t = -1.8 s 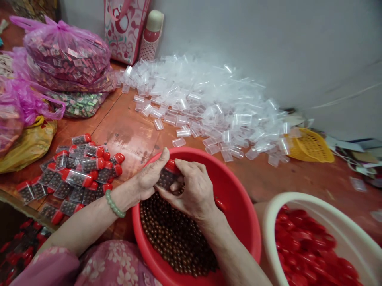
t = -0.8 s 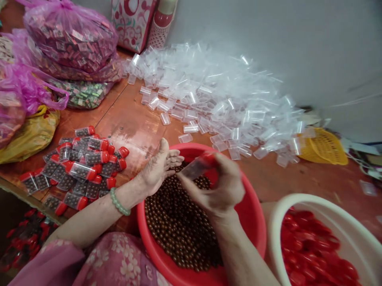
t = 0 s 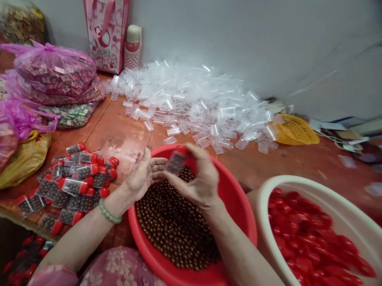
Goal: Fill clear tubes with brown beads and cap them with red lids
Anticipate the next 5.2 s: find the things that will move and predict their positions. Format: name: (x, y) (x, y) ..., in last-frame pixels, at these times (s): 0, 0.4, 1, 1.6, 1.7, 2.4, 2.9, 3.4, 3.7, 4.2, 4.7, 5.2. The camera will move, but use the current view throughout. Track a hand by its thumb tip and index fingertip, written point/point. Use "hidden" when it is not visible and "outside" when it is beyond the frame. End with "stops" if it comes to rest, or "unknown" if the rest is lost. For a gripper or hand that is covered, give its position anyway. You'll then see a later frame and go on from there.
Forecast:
bead-filled clear tube with red lid: (178, 161) (176, 163) (163, 167) (160, 170) (158, 172) (154, 175) (84, 169) hidden hidden hidden hidden hidden
clear plastic tube: hidden hidden hidden hidden hidden hidden hidden (231, 166) (211, 159) (200, 170) (187, 182) (172, 197)
left hand: (150, 146)/(173, 162) (148, 145)/(171, 161) (153, 147)/(176, 155) (155, 152)/(172, 161) (156, 153)/(167, 162) (149, 157)/(164, 165) (95, 171)/(90, 165) (139, 167)/(139, 159) (163, 175)/(167, 167) (162, 176)/(163, 170) (155, 171)/(162, 169) (180, 203)/(182, 181)
right hand: (168, 171)/(191, 144) (164, 174)/(184, 146) (155, 178)/(163, 151) (153, 179)/(160, 156) (153, 180)/(158, 158) (162, 188)/(169, 155) (245, 150)/(237, 150) (218, 144)/(225, 144) (206, 163)/(204, 153) (171, 177)/(165, 178) (153, 201)/(147, 188) (174, 203)/(164, 195)

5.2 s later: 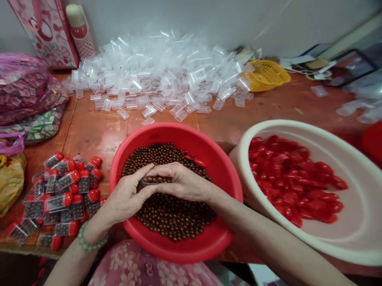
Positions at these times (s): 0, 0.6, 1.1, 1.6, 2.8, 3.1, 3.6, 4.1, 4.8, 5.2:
clear plastic tube: (148, 184) (149, 179) (148, 173) (144, 172) (151, 180) (148, 178) (147, 178) (149, 176) (150, 175) (146, 174)
red plastic lid: (199, 163) (197, 163) (194, 164) (163, 170) (153, 170) (156, 170) (151, 171) (155, 168) (157, 167) (149, 165)
left hand: (156, 187)/(156, 165) (159, 180)/(161, 166) (158, 180)/(162, 175) (156, 174)/(157, 171) (165, 191)/(164, 185) (162, 187)/(160, 182) (158, 187)/(161, 182) (159, 185)/(161, 181) (158, 185)/(162, 182) (155, 184)/(158, 179)
right hand: (150, 189)/(140, 184) (197, 166)/(191, 163) (194, 167)/(195, 167) (176, 175)/(166, 171) (158, 172)/(150, 168) (162, 172)/(153, 169) (157, 173)/(147, 170) (160, 170)/(150, 167) (162, 169)/(153, 165) (151, 167)/(147, 160)

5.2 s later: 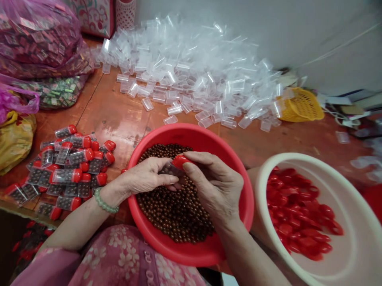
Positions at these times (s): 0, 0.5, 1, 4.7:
red plastic lid: (180, 162) (175, 162) (171, 161) hidden
left hand: (181, 183)/(185, 178) (185, 179)/(178, 178) (184, 177)/(180, 178) (147, 182)/(154, 155)
right hand: (184, 165)/(183, 157) (165, 181)/(177, 156) (159, 177)/(170, 152) (176, 175)/(177, 180)

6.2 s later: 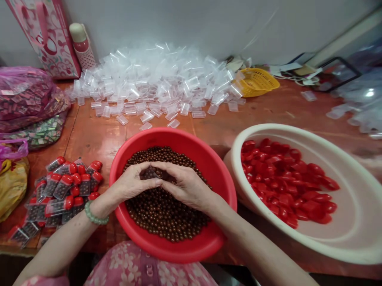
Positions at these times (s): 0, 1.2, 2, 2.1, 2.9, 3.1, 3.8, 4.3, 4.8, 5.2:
clear plastic tube: (152, 174) (160, 173) (161, 179) (161, 179) (164, 181) (152, 183) (152, 180) (144, 179) (142, 178) (140, 179)
red plastic lid: hidden hidden hidden hidden (191, 171) (168, 176) (179, 185) (152, 177) (161, 168) (145, 171)
left hand: (165, 183)/(165, 169) (171, 186)/(168, 180) (176, 190)/(174, 181) (176, 192)/(174, 182) (178, 193)/(172, 179) (166, 191)/(166, 181) (163, 189)/(162, 183) (159, 189)/(160, 184) (154, 188)/(153, 176) (151, 187)/(153, 178)
right hand: (161, 179)/(147, 166) (293, 167)/(280, 168) unknown

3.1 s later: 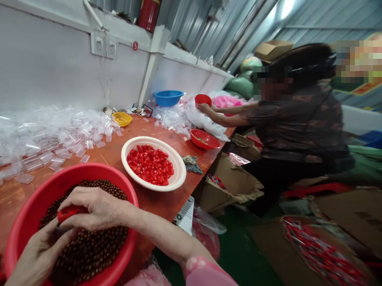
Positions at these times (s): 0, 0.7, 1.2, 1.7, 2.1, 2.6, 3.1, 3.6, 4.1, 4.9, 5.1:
clear plastic tube: (63, 229) (68, 226) (60, 232) (56, 231) (51, 234) (56, 233) (56, 231) (48, 235) (55, 224) stops
red plastic lid: (70, 213) (89, 213) (61, 223) (69, 209) (51, 223) (54, 224) (61, 219) (46, 220) (54, 206) (53, 210) (51, 211)
left hand: (74, 227)/(79, 218) (78, 227)/(80, 221) (75, 229)/(77, 224) (67, 232)/(68, 221) (60, 234)/(66, 223) (65, 232)/(68, 225) (65, 233)/(68, 223) (28, 223)/(62, 219) (42, 212)/(64, 210) (37, 211)/(61, 214) (38, 210)/(63, 215)
right hand: (61, 223)/(58, 214) (82, 224)/(79, 220) (63, 225)/(50, 227) (72, 212)/(64, 209) (61, 221)/(49, 224) (62, 220)/(51, 228) (66, 215)/(59, 220) (54, 218)/(44, 216) (60, 206)/(55, 202) (58, 210)/(55, 207) (57, 210)/(53, 208)

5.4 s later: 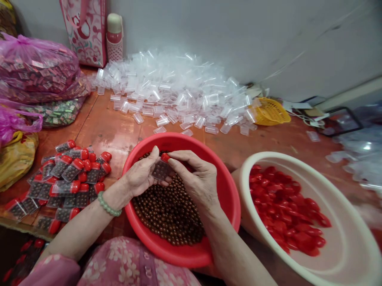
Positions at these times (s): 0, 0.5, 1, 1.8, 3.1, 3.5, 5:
clear plastic tube: (161, 170) (159, 171) (157, 170) (161, 170) (157, 177) (142, 173) hidden
red plastic lid: (165, 158) (163, 159) (168, 162) (165, 158) (156, 166) (147, 163) (77, 158)
left hand: (157, 146)/(175, 167) (161, 151)/(170, 169) (166, 153)/(169, 167) (161, 147)/(178, 163) (155, 160)/(157, 169) (139, 151)/(150, 163) (166, 133)/(165, 133)
right hand: (170, 160)/(168, 156) (167, 164)/(165, 161) (172, 169)/(173, 155) (150, 179)/(164, 151) (147, 180)/(151, 156) (148, 182)/(152, 152) (178, 120)/(173, 112)

